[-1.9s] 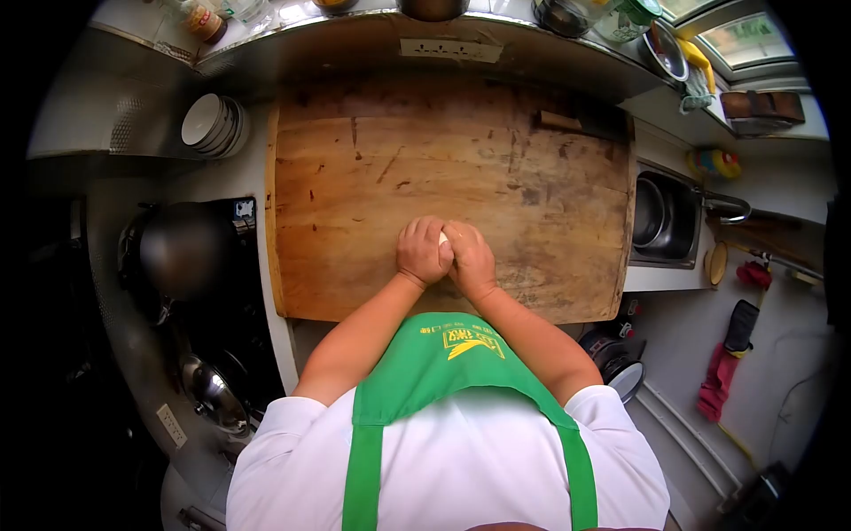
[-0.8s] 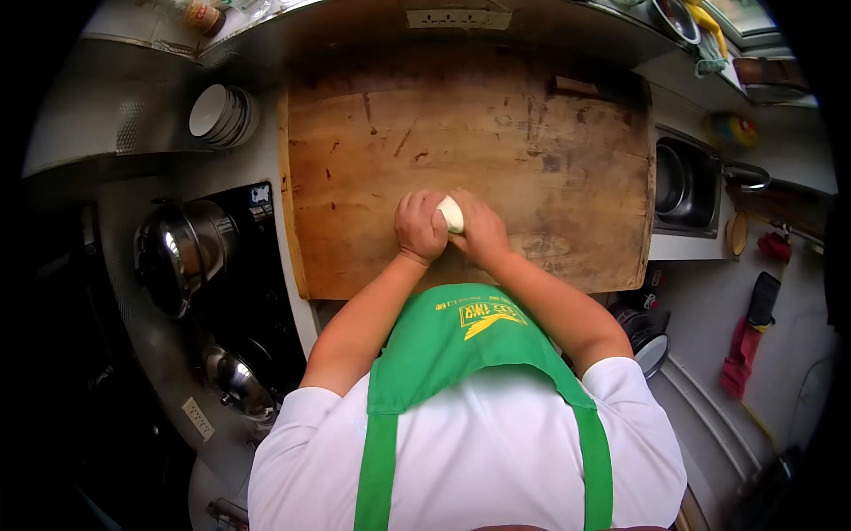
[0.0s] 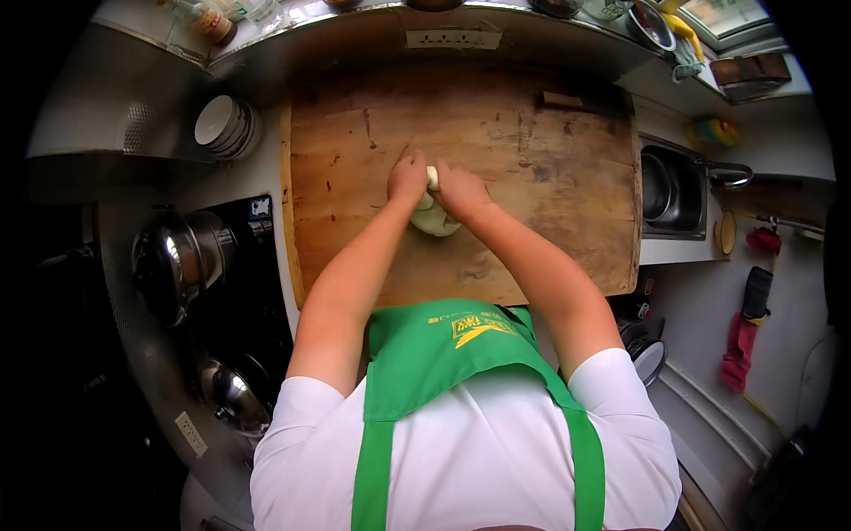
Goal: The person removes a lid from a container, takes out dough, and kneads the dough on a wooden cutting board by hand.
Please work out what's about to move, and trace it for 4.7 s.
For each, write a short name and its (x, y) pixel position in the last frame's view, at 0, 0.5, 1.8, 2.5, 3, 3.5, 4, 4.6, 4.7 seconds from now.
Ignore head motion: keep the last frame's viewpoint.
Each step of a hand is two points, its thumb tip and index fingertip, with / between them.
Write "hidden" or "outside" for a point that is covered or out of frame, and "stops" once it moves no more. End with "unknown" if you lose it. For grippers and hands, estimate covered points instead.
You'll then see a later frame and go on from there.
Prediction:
white dough ball: (433, 208) (451, 209) (434, 203) (421, 201) (418, 192) (435, 226) (437, 226) stops
left hand: (417, 152)/(422, 162) (451, 200)/(449, 187) (457, 191)/(452, 179) (409, 183)/(417, 185) (451, 164)/(448, 157) (404, 151)/(417, 161) (449, 234)/(447, 221) (442, 179)/(438, 176) (433, 168)/(429, 170)
right hand: (435, 191)/(442, 173) (452, 229)/(447, 197) (455, 209)/(459, 187) (420, 225)/(414, 197) (446, 185)/(446, 174) (437, 224)/(420, 202) (441, 254)/(439, 238) (440, 196)/(439, 183) (438, 203)/(433, 187)

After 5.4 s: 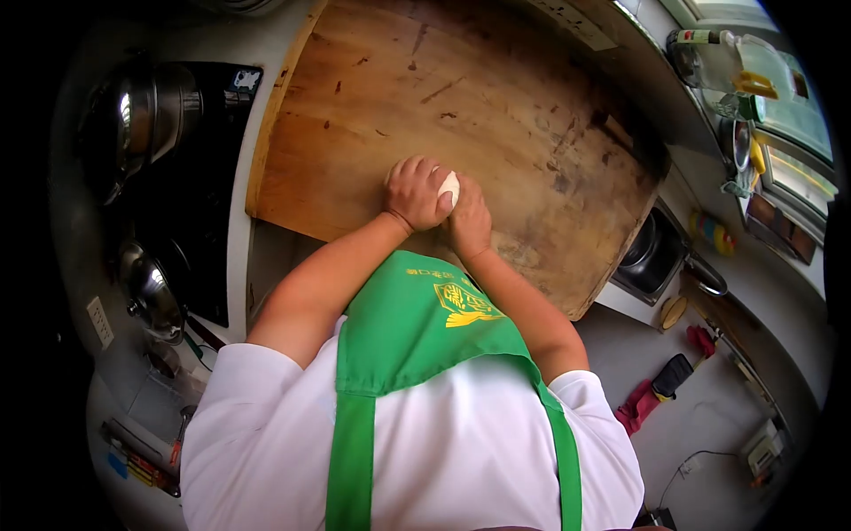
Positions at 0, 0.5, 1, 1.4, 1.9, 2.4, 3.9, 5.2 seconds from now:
white dough ball: (445, 192) (437, 175) (425, 197) (414, 156) (404, 173) (426, 150) (443, 174) (437, 161)
left hand: (451, 192)/(447, 170) (446, 120)/(439, 124) (428, 194)/(430, 177) (449, 140)/(446, 129) (403, 125)/(406, 129) (442, 147)/(438, 130) (474, 129)/(467, 121) (459, 104)/(449, 107)
right hand: (441, 201)/(458, 174) (443, 166)/(464, 148) (423, 206)/(439, 176) (440, 153)/(451, 152) (400, 177)/(409, 135) (432, 161)/(444, 133) (466, 143)/(472, 126) (444, 148)/(464, 126)

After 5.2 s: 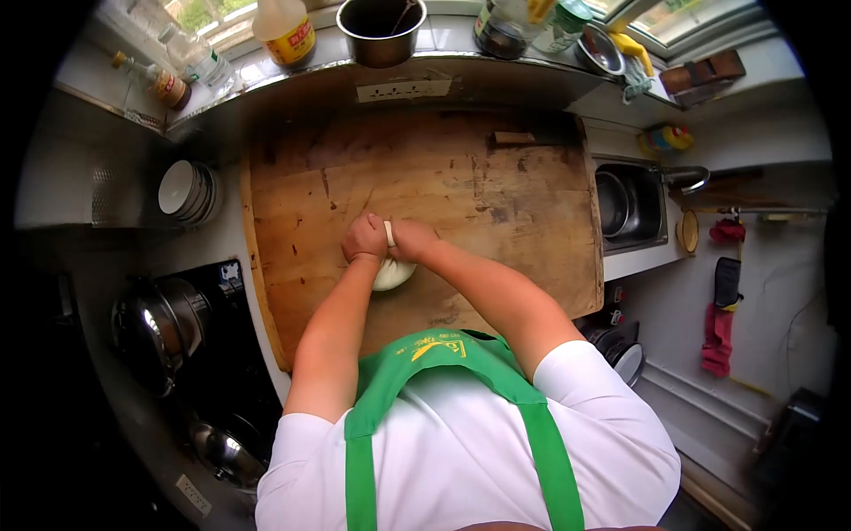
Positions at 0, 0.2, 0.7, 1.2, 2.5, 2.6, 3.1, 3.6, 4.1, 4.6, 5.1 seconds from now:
white dough ball: (390, 264) (375, 288) (390, 268) (376, 265) (381, 260) (385, 257) (370, 278) (376, 258) (372, 271) (367, 279) (373, 310)
left hand: (373, 216)/(372, 221) (359, 235)/(369, 245) (389, 258)/(378, 249) (364, 221)/(362, 227) (381, 219)/(380, 223) (371, 213)/(372, 220) (362, 264)/(366, 258) (377, 217)/(375, 216) (378, 279)/(369, 252) (369, 285)/(360, 258) (348, 290)/(350, 287)
right hand: (388, 252)/(391, 227) (375, 273)/(377, 238) (396, 281)/(392, 256) (372, 263)/(378, 241) (385, 250)/(390, 230) (382, 250)/(387, 231) (372, 290)/(368, 261) (379, 243)/(379, 217) (370, 287)/(369, 254) (370, 289)/(368, 256) (388, 306)/(396, 290)

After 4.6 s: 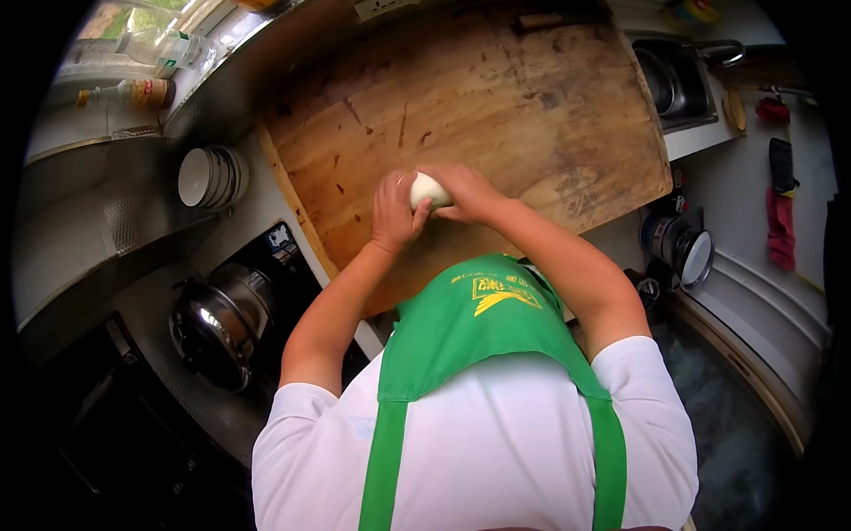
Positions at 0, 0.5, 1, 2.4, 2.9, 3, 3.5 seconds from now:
white dough ball: (427, 194) (439, 227) (478, 157) (479, 145) (486, 154) (485, 143) (491, 143)
left hand: (431, 200)/(414, 172) (407, 212)/(408, 209) (463, 166)/(442, 149) (518, 169)/(526, 140) (511, 168)/(526, 142) (509, 168)/(524, 143) (510, 179)/(529, 154)
right hand: (433, 204)/(423, 168) (457, 220)/(460, 201) (493, 145)/(514, 134) (485, 173)/(471, 134) (470, 154)/(455, 127) (468, 154)/(455, 126) (473, 168)/(459, 139)

